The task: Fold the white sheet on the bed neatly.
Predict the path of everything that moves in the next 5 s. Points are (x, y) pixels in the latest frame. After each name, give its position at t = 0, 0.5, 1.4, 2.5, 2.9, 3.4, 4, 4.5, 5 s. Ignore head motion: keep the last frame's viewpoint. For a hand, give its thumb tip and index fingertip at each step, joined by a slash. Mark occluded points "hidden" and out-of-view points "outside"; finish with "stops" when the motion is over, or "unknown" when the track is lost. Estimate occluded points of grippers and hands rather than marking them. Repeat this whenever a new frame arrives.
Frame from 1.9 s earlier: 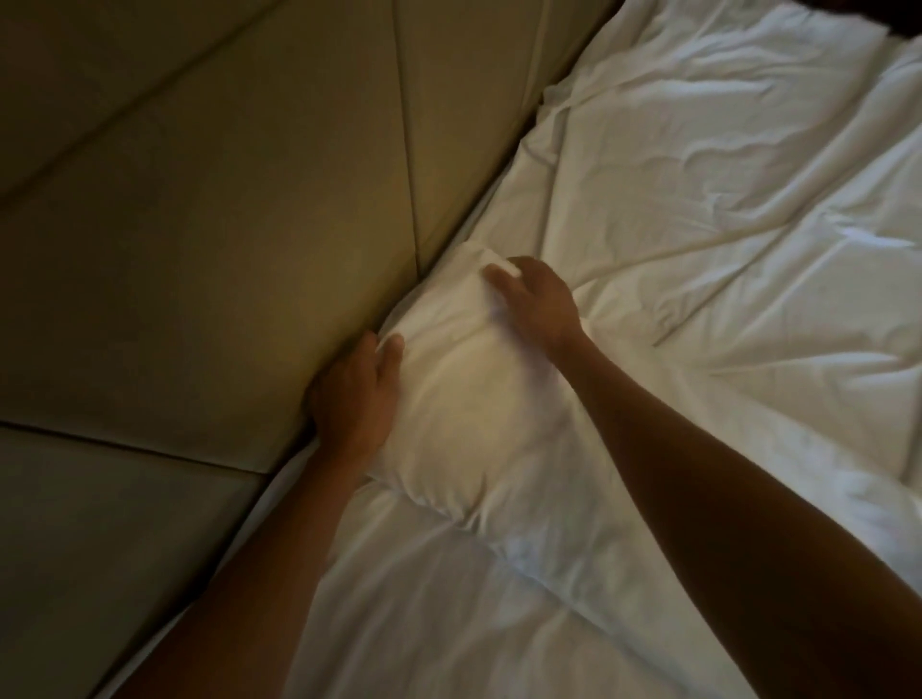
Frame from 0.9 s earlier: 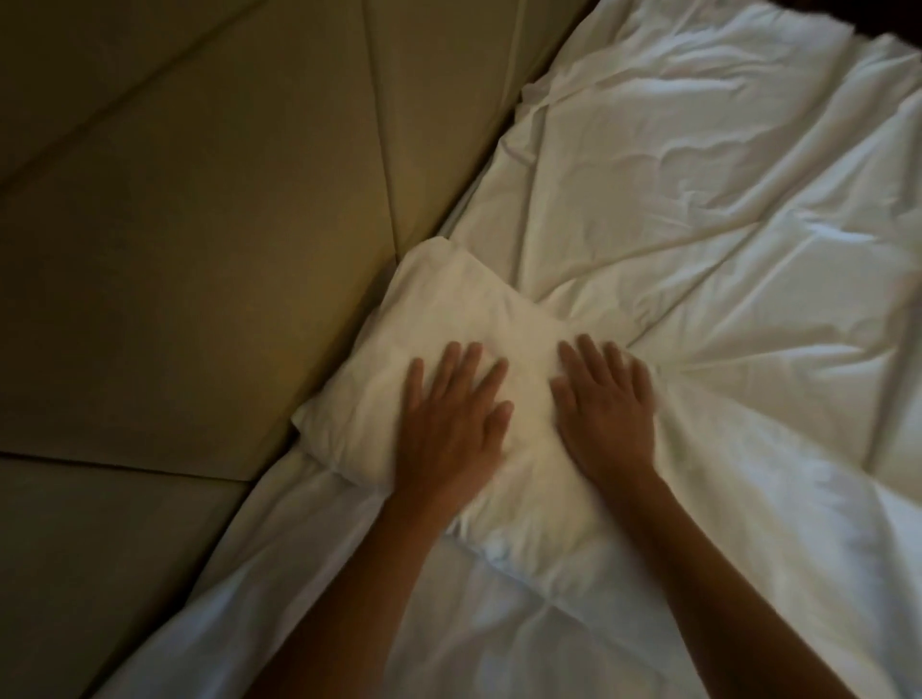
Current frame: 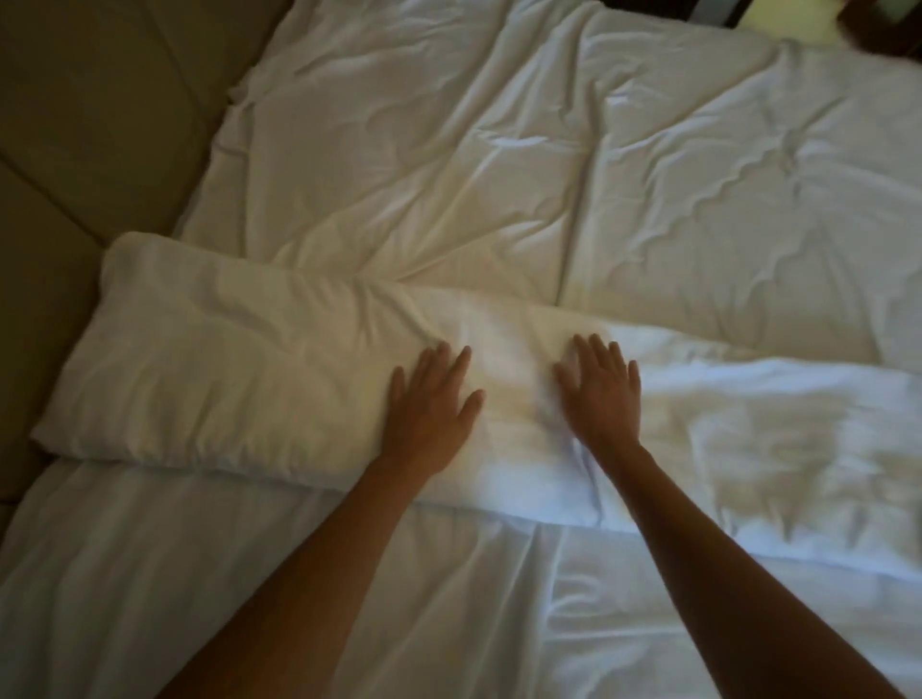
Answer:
folded white sheet: (504, 411) (570, 429) (575, 425) (573, 419) (659, 434) (709, 447) (768, 448) (620, 422) (544, 410)
left hand: (481, 394)/(467, 352) (566, 414)/(545, 379) (556, 395)/(536, 352) (672, 421)/(632, 382) (836, 486)/(810, 437) (867, 505)/(838, 454) outside/(908, 460) (761, 399)/(794, 409) (695, 360)/(667, 385)
right hand: (562, 367)/(579, 339) (635, 390)/(671, 395) (610, 354)/(619, 333) (753, 448)/(736, 413) outside outside outside (802, 398)/(777, 384) (753, 416)/(714, 408)

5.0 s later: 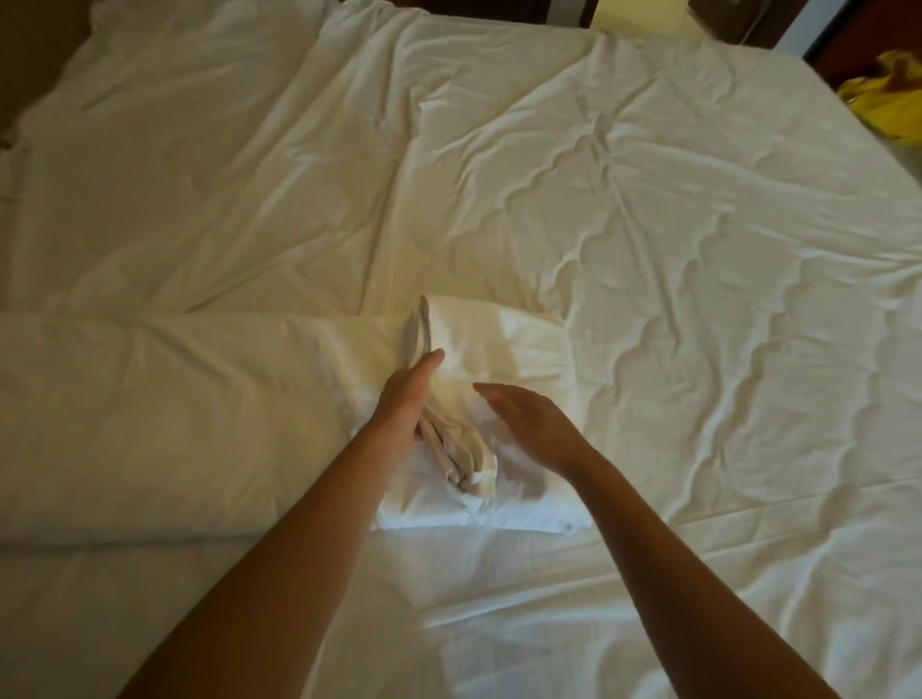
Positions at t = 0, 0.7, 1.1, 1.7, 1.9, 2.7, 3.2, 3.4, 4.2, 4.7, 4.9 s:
folded white sheet: (288, 422) (299, 418) (293, 421) (312, 423) (319, 421) (342, 415) (320, 424) (306, 425) (432, 459) (350, 476) (284, 471)
left hand: (443, 349)/(438, 375) (438, 412)/(432, 404) (434, 445)/(408, 410) (479, 407)/(458, 380) (469, 440)/(455, 403) (471, 373)/(449, 336) (471, 414)/(437, 372) (463, 424)/(428, 390) (597, 459)/(572, 439) (583, 402)/(588, 409) (452, 396)/(496, 405)
right hand: (490, 394)/(473, 391) (448, 364)/(450, 331) (443, 368)/(444, 335) (522, 385)/(527, 357) (522, 408)/(541, 369) (511, 352)/(532, 322) (536, 414)/(574, 412) (543, 426)/(558, 430) (707, 448)/(711, 426) (607, 419)/(593, 431) (499, 401)/(481, 430)

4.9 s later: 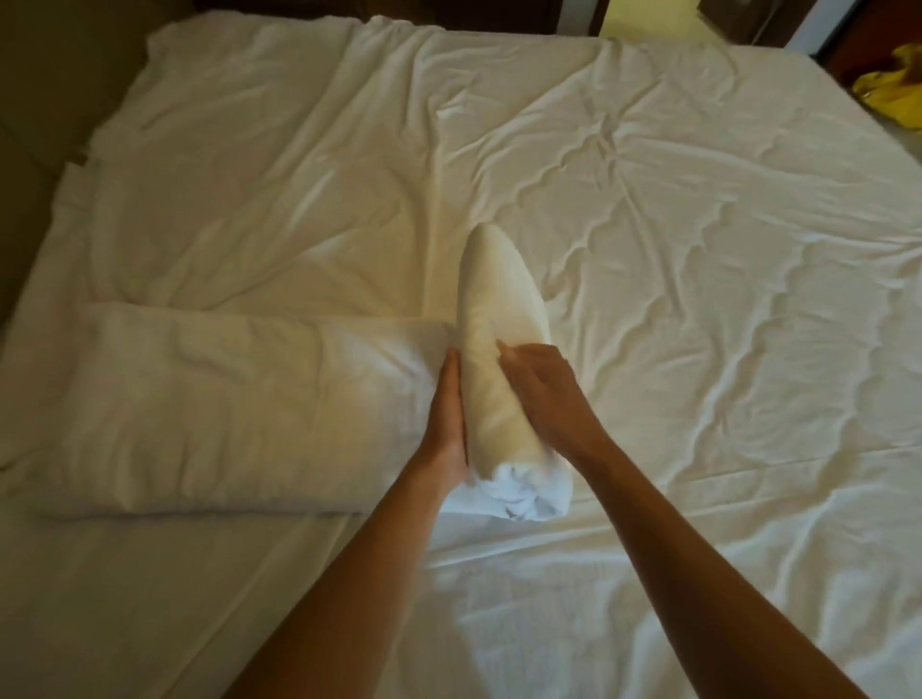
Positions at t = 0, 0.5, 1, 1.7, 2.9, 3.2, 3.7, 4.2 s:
folded white sheet: (324, 408) (283, 408) (288, 408) (297, 411) (292, 409) (291, 411) (300, 415) (419, 446)
left hand: (463, 347)/(501, 360) (380, 413)/(373, 400) (368, 435)/(354, 401) (404, 400)/(380, 360) (404, 398)/(383, 360) (391, 402)/(375, 364) (396, 413)/(370, 377) (499, 440)/(475, 415)
right hand: (502, 346)/(488, 377) (403, 416)/(400, 393) (452, 415)/(466, 378) (459, 339)/(473, 308) (463, 375)/(496, 339) (476, 373)/(520, 353) (495, 409)/(507, 422) (611, 408)/(630, 417)

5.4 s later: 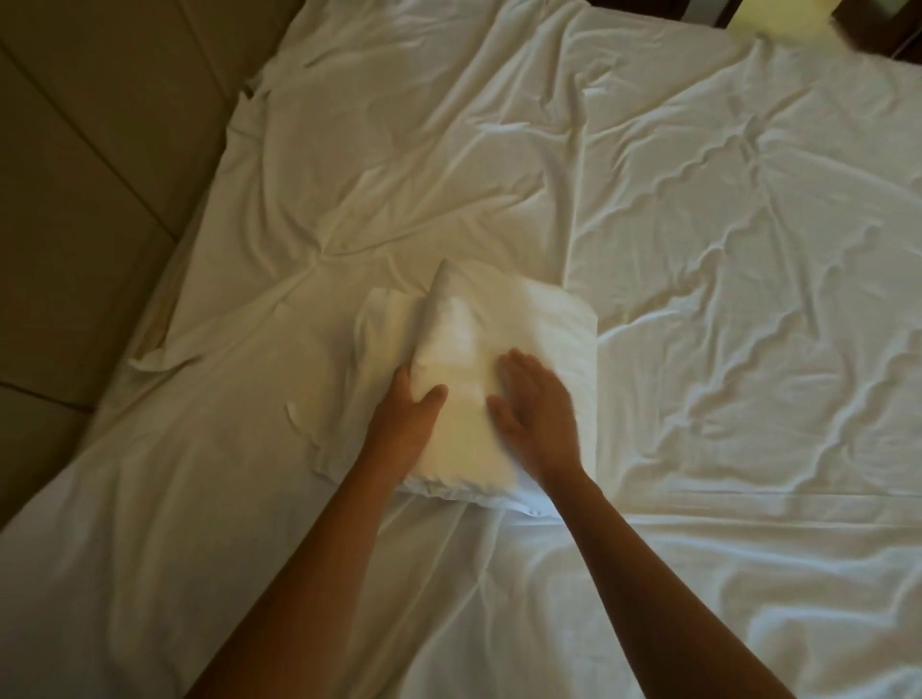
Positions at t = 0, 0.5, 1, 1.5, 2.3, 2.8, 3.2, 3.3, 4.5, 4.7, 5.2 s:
folded white sheet: (468, 386) (485, 383) (439, 391) (429, 394) (431, 389) (436, 399) (442, 396) (446, 405) (596, 386) (698, 433) (733, 484)
left hand: (450, 381)/(416, 358) (430, 397)/(416, 388) (370, 370)/(321, 346) (396, 388)/(388, 346) (387, 345)/(373, 308) (359, 392)/(336, 403) (353, 398)/(346, 432) (359, 410)/(353, 446) (504, 397)/(476, 395) (601, 431)/(580, 424) (672, 464)/(613, 423)
right hand: (493, 394)/(502, 362) (546, 375)/(583, 371) (490, 381)/(550, 359) (447, 342)/(474, 304) (451, 308)/(474, 286) (478, 398)/(533, 368) (512, 425)/(516, 423) (523, 429)/(527, 430) (702, 428)/(687, 427) (817, 492)/(780, 484) (837, 529)/(793, 528)

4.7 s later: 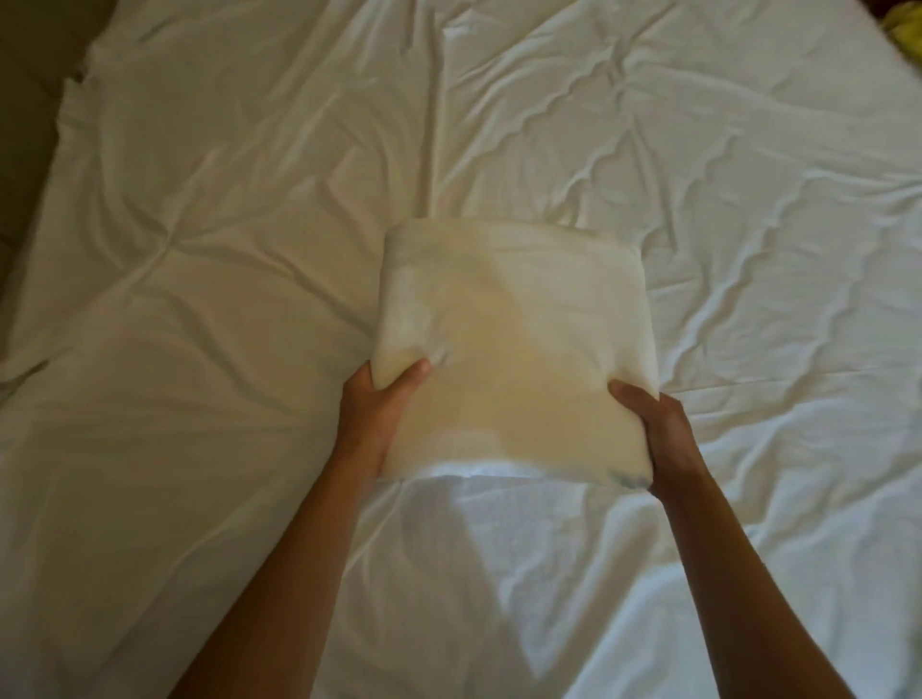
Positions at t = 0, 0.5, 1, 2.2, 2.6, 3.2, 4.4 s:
folded white sheet: (516, 353) (578, 398) (578, 397) (406, 391) (398, 404) (407, 405) (406, 400)
left hand: (426, 365)/(415, 363) (518, 388)/(469, 359) (578, 394)/(533, 348) (324, 392)/(322, 386) (382, 359)/(367, 322) (396, 289)/(395, 287) (463, 276)/(444, 267)
right hand: (611, 388)/(599, 389) (661, 421)/(639, 428) (686, 381)/(651, 394) (372, 405)/(366, 381) (461, 394)/(497, 371) (426, 294)/(426, 294) (481, 356)/(485, 381)

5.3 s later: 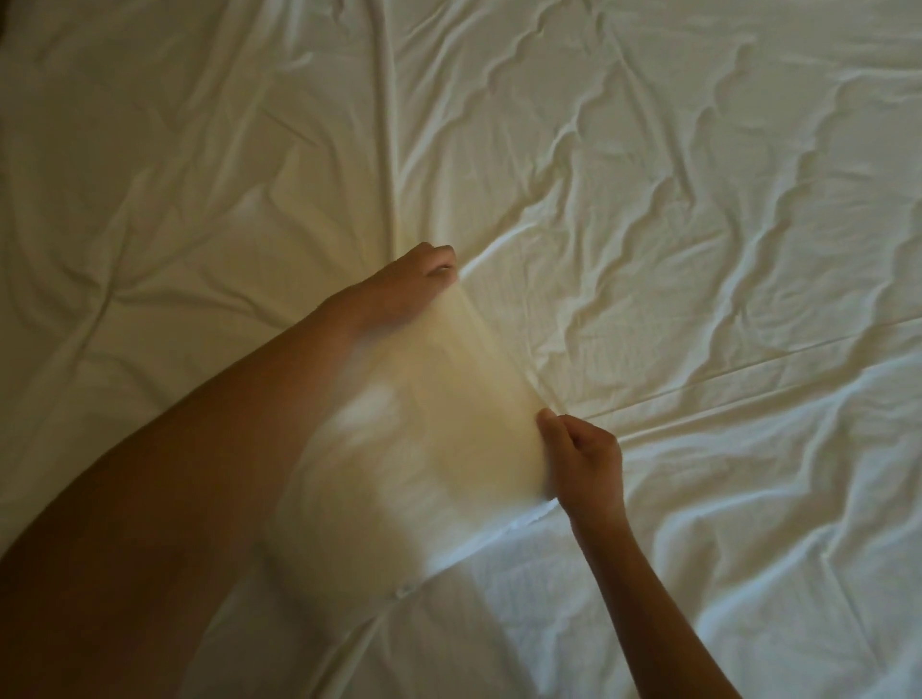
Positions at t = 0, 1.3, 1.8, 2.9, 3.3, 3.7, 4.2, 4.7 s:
folded white sheet: (403, 447) (401, 437) (391, 439) (381, 454) (464, 484) (474, 505) (549, 458) (602, 471)
left hand: (448, 274)/(442, 291) (439, 303)/(425, 274) (370, 435)/(351, 397) (311, 496)/(317, 506) (469, 621)/(472, 606) (361, 553)/(327, 554) (515, 570)/(496, 560) (639, 634)/(613, 694)
right hand: (543, 413)/(568, 463) (557, 436)/(554, 439) (471, 421)/(509, 380) (381, 492)/(399, 438) (515, 578)/(594, 537) (532, 629)/(549, 593) (696, 527)/(717, 498) (685, 530)/(688, 528)

